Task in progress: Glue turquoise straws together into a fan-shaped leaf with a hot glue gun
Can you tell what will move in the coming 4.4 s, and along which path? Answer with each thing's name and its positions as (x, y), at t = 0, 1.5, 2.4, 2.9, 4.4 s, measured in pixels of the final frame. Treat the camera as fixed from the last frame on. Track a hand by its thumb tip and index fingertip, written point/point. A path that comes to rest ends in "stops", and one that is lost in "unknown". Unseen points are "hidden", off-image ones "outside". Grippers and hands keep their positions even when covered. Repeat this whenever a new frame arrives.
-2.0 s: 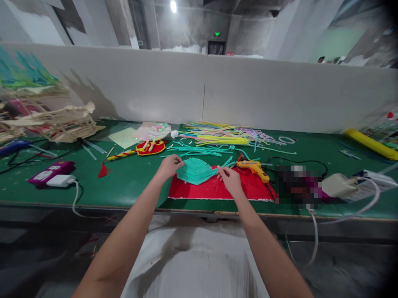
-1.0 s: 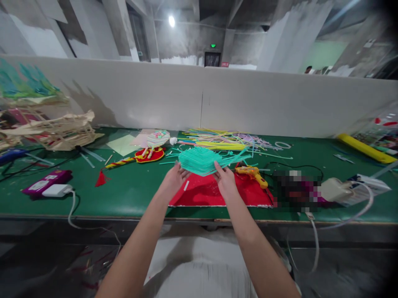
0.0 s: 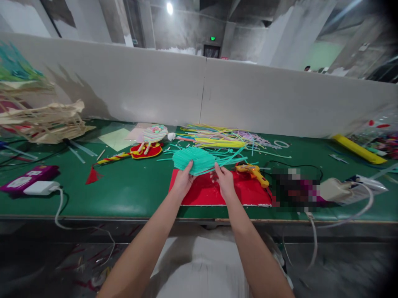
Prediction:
yellow hot glue gun: (254, 171) (254, 171) (254, 170) (266, 159) (219, 163)
right hand: (215, 164)/(214, 172) (236, 162)/(246, 154) (253, 172)/(260, 175) (259, 167)/(269, 165) (215, 171)/(215, 165)

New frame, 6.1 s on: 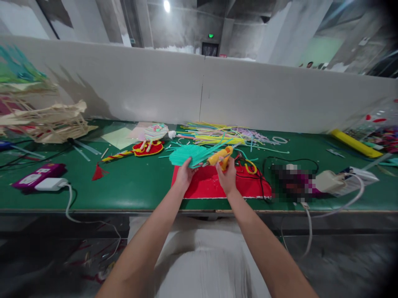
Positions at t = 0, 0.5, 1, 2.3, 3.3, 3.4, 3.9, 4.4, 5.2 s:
yellow hot glue gun: (221, 156) (221, 160) (216, 159) hidden (219, 159) (224, 158) (215, 160) (212, 160) (212, 160)
left hand: (192, 158)/(193, 153) (187, 158)/(188, 154) (187, 158)/(189, 154) (189, 159)/(196, 156) (189, 158)/(193, 154) (189, 158)/(193, 154) (183, 158)/(190, 154) stops

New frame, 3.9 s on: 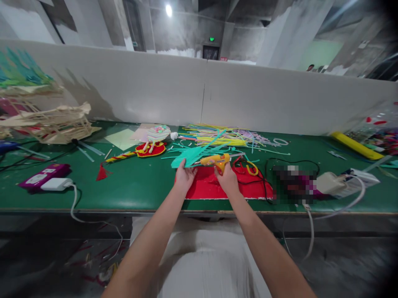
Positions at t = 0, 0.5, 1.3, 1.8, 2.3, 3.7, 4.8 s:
yellow hot glue gun: (217, 161) (213, 161) (213, 161) (216, 160) (218, 160) (224, 158) (255, 160)
right hand: (215, 168)/(222, 163) (215, 169)/(219, 164) (217, 170)/(220, 165) (218, 169)/(222, 164) (220, 169)/(224, 164) (225, 168)/(229, 162) (252, 165)/(259, 165)

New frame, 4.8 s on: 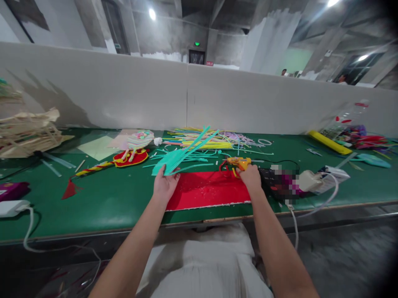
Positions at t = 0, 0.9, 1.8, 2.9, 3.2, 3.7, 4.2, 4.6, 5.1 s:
turquoise fan-shaped straw leaf: (172, 161) (189, 167) (184, 182) stops
left hand: (166, 166)/(170, 163) (190, 169)/(189, 165) (177, 184)/(177, 181) (187, 194)/(188, 190) (187, 193)/(188, 190) (186, 193)/(186, 190) (187, 195)/(191, 185) (185, 191)/(190, 182) (190, 194)/(192, 180)
right hand: (238, 169)/(245, 169) (216, 168)/(217, 168) (204, 178)/(207, 181) (198, 186)/(197, 186) stops

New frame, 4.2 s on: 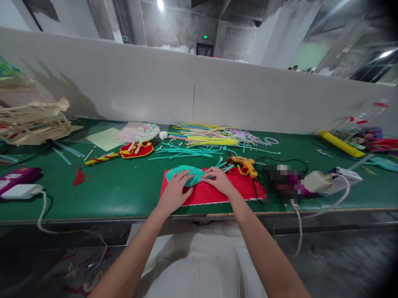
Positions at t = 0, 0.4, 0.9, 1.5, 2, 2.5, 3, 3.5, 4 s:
left hand: (191, 188)/(195, 178) (189, 184)/(194, 176) (193, 187)/(196, 174) (198, 193)/(201, 185) (198, 192)/(200, 185) (198, 191)/(200, 185) (197, 191)/(199, 186) (197, 191)/(200, 181) (195, 187)/(196, 180)

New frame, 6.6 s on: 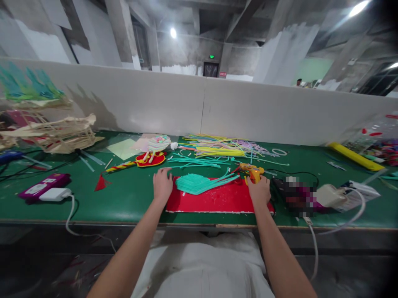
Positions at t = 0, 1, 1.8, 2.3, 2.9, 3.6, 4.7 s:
turquoise fan-shaped straw leaf: (193, 184) (193, 184) (193, 184) (193, 184) (196, 182) (202, 182) (201, 169)
yellow hot glue gun: (253, 171) (254, 172) (260, 171) (256, 172) (256, 172) (256, 172) (227, 170)
left hand: (171, 174)/(172, 169) (185, 163)/(179, 166) (183, 165)/(178, 169) (175, 174)/(178, 173) (184, 178)/(181, 177) (190, 176)/(190, 177) (197, 174)/(197, 170)
right hand: (249, 177)/(259, 176) (249, 177)/(257, 177) (253, 177)/(263, 176) (251, 177)/(260, 176) (250, 177)/(259, 176) (251, 177)/(260, 176) (225, 178)/(233, 172)

